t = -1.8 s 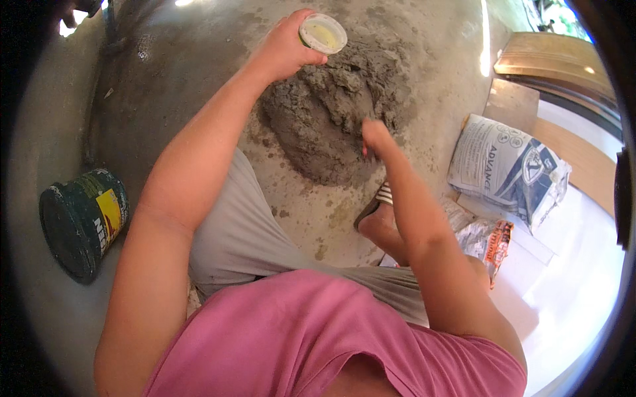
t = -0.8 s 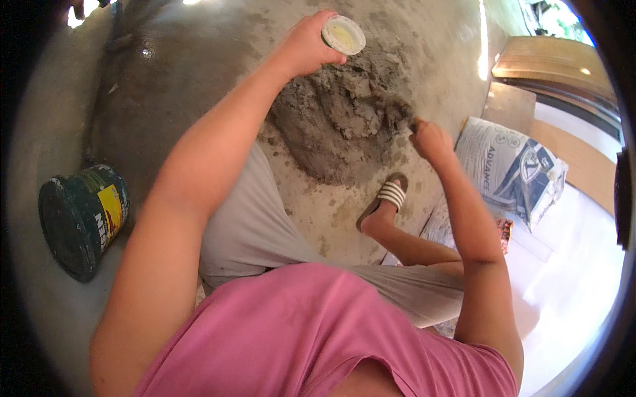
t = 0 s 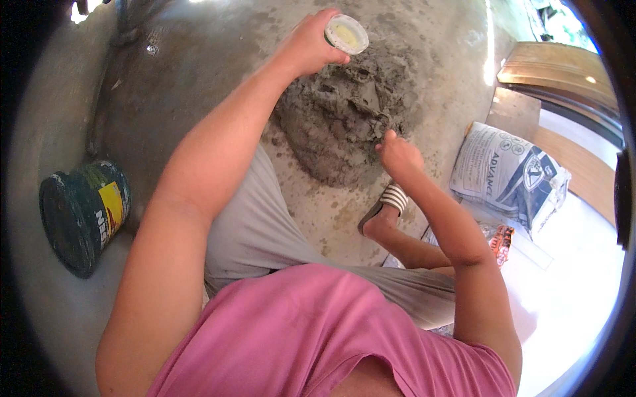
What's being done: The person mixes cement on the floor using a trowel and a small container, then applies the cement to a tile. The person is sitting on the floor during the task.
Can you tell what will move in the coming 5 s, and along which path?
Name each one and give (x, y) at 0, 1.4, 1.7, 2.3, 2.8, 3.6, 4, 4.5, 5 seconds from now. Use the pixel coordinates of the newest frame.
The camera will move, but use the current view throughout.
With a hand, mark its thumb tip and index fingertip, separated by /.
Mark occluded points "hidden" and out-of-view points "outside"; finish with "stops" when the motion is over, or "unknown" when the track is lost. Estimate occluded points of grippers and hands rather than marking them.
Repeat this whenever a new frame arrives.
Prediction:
small round plastic container: (346, 36) (353, 43) (353, 40) (345, 36) (353, 38) (354, 41) (350, 43) (354, 41) (360, 41)
cement-covered hand trowel: (376, 111) (350, 106) (388, 87) (380, 117) (369, 125) (372, 136) (363, 137) (366, 120) (383, 127)
left hand: (343, 56)/(335, 13) (350, 64)/(348, 22) (350, 61)/(348, 21) (343, 57)/(339, 16) (350, 63)/(346, 20) (352, 63)/(349, 21) (345, 66)/(342, 24) (351, 64)/(348, 21) (360, 62)/(356, 22)
right hand: (384, 143)/(394, 143) (361, 114)/(370, 117) (407, 106)/(415, 105) (377, 146)/(384, 141) (368, 149)/(373, 156) (371, 163)/(377, 159) (363, 150)/(356, 158) (353, 150)/(361, 145) (379, 155)/(385, 162)

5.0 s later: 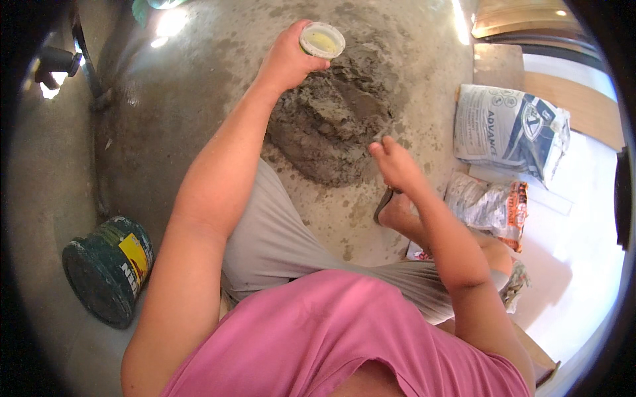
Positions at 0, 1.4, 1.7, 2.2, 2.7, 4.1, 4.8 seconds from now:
small round plastic container: (322, 42) (315, 41) (320, 43) (318, 46) (319, 47) (314, 43) (328, 53)
cement-covered hand trowel: (370, 117) (348, 82) (327, 106) (375, 120) (348, 123) (354, 107) (334, 113)
left hand: (328, 62)/(312, 24) (320, 67)/(303, 23) (324, 68)/(309, 25) (321, 69)/(306, 26) (324, 69)/(309, 27) (321, 66)/(305, 27) (330, 77)/(318, 33)
right hand: (373, 146)/(381, 151) (359, 95)/(376, 100) (339, 118)/(351, 120) (370, 135)/(375, 145) (347, 150)/(354, 143) (366, 138)/(366, 130) (355, 126)/(358, 128)

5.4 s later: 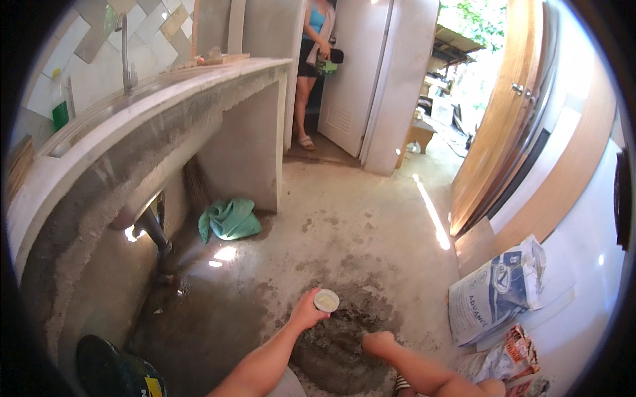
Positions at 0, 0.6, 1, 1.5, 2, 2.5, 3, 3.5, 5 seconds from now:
small round plastic container: (326, 301) (327, 303) (334, 312) (340, 316) (345, 316) (333, 302) (329, 302) (335, 301) (329, 298)
cement-covered hand trowel: (351, 338) (368, 331) (357, 337) (355, 333) (351, 341) (353, 333) (357, 328) (357, 348) (353, 334)
left hand: (329, 316)/(318, 291) (329, 320)/(322, 290) (330, 326)/(331, 297) (332, 327)/(338, 300) (335, 326)/(347, 301) (334, 317)/(331, 288) (331, 317)/(327, 288) (336, 315)/(332, 285) (333, 313)/(326, 284)
right hand: (367, 347)/(370, 345) (381, 340)/(384, 338) (370, 346)/(374, 339) (363, 352)/(368, 346) (354, 348)/(361, 345) (355, 356)/(359, 349) (375, 341)/(378, 334) (357, 368)/(363, 361) (361, 355)/(365, 348)

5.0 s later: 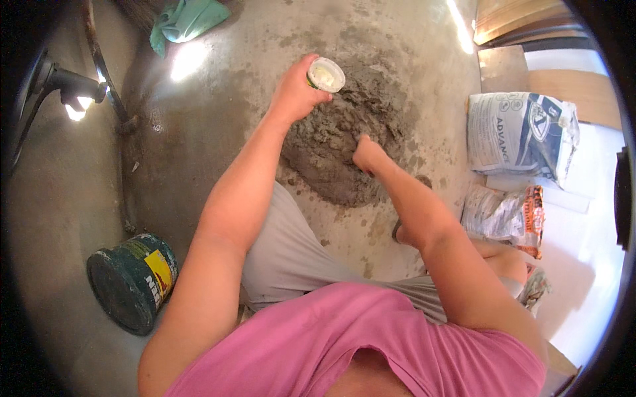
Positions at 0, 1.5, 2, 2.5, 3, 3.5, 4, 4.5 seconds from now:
small round plastic container: (325, 75) (318, 81) (314, 72) (311, 72) (324, 75) (327, 74) (330, 79) (326, 81)
cement-covered hand trowel: (356, 126) (340, 128) (337, 161) (330, 130) (387, 125) (350, 149) (340, 128) (376, 126)
left hand: (331, 97)/(319, 58) (322, 98)/(309, 64) (320, 94)/(303, 56) (318, 93)/(302, 56) (330, 94)/(316, 57) (332, 95)/(319, 57) (332, 98)/(322, 59) (329, 100)/(320, 62)
right hand: (366, 155)/(370, 146) (343, 159)/(348, 162) (348, 172)/(352, 176) (341, 140)/(356, 160) (403, 140)/(401, 159) (360, 178)/(369, 169) (359, 157)/(363, 151) (408, 150)/(409, 145)

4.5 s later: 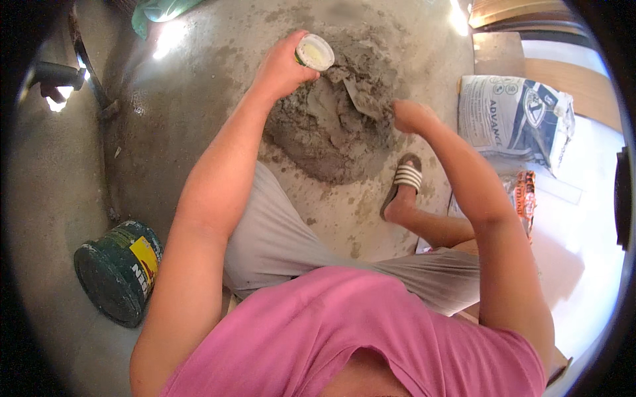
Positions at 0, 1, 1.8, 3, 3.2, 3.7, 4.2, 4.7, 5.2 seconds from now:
small round plastic container: (314, 54) (324, 64) (320, 58) (320, 50) (318, 50) (320, 53) (311, 61) (301, 64) (324, 88)
cement-covered hand trowel: (366, 101) (353, 139) (355, 104) (350, 117) (361, 111) (360, 112) (313, 107) (344, 114) (332, 121)
left hand: (317, 73)/(308, 34) (323, 84)/(322, 42) (320, 76)/(314, 36) (320, 70)/(311, 31) (318, 68)/(308, 28) (320, 71)/(312, 29) (306, 81)/(304, 38) (298, 84)/(296, 42) (313, 106)/(324, 66)
right hand: (400, 127)/(401, 123) (385, 157)/(382, 149) (391, 104)/(401, 103) (355, 126)/(349, 135) (368, 127)/(368, 139) (368, 136)/(372, 141) (335, 138)/(337, 129) (380, 143)/(374, 131) (361, 139)/(365, 132)

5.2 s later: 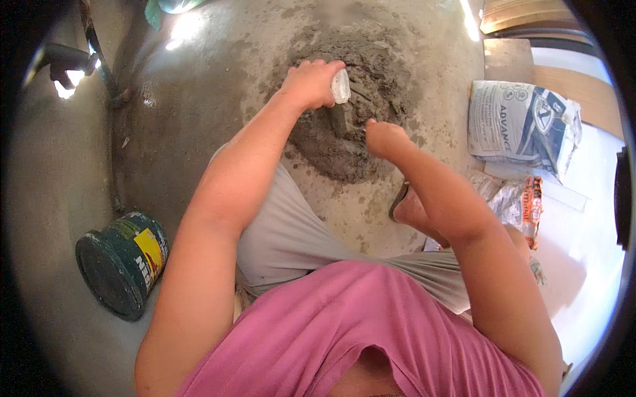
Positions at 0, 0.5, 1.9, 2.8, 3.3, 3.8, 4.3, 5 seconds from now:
small round plastic container: (339, 86) (359, 96) (332, 49) (330, 50) (338, 58) (338, 54) (334, 66) (344, 67)
cement-covered hand trowel: (344, 120) (380, 108) (366, 94) (369, 114) (365, 130) (352, 127) (365, 107) (362, 123)
left hand: (327, 104)/(339, 64) (345, 109)/(365, 76) (338, 69)/(325, 29) (333, 69)/(324, 32) (338, 78)/(331, 38) (339, 76)/(332, 36) (331, 84)/(332, 45) (335, 89)/(336, 48)
right hand: (372, 139)/(377, 131) (392, 132)/(401, 135) (377, 106)/(380, 122) (393, 125)/(399, 126) (377, 138)/(372, 151) (352, 144)/(354, 158) (377, 125)/(388, 136) (374, 132)/(383, 143)

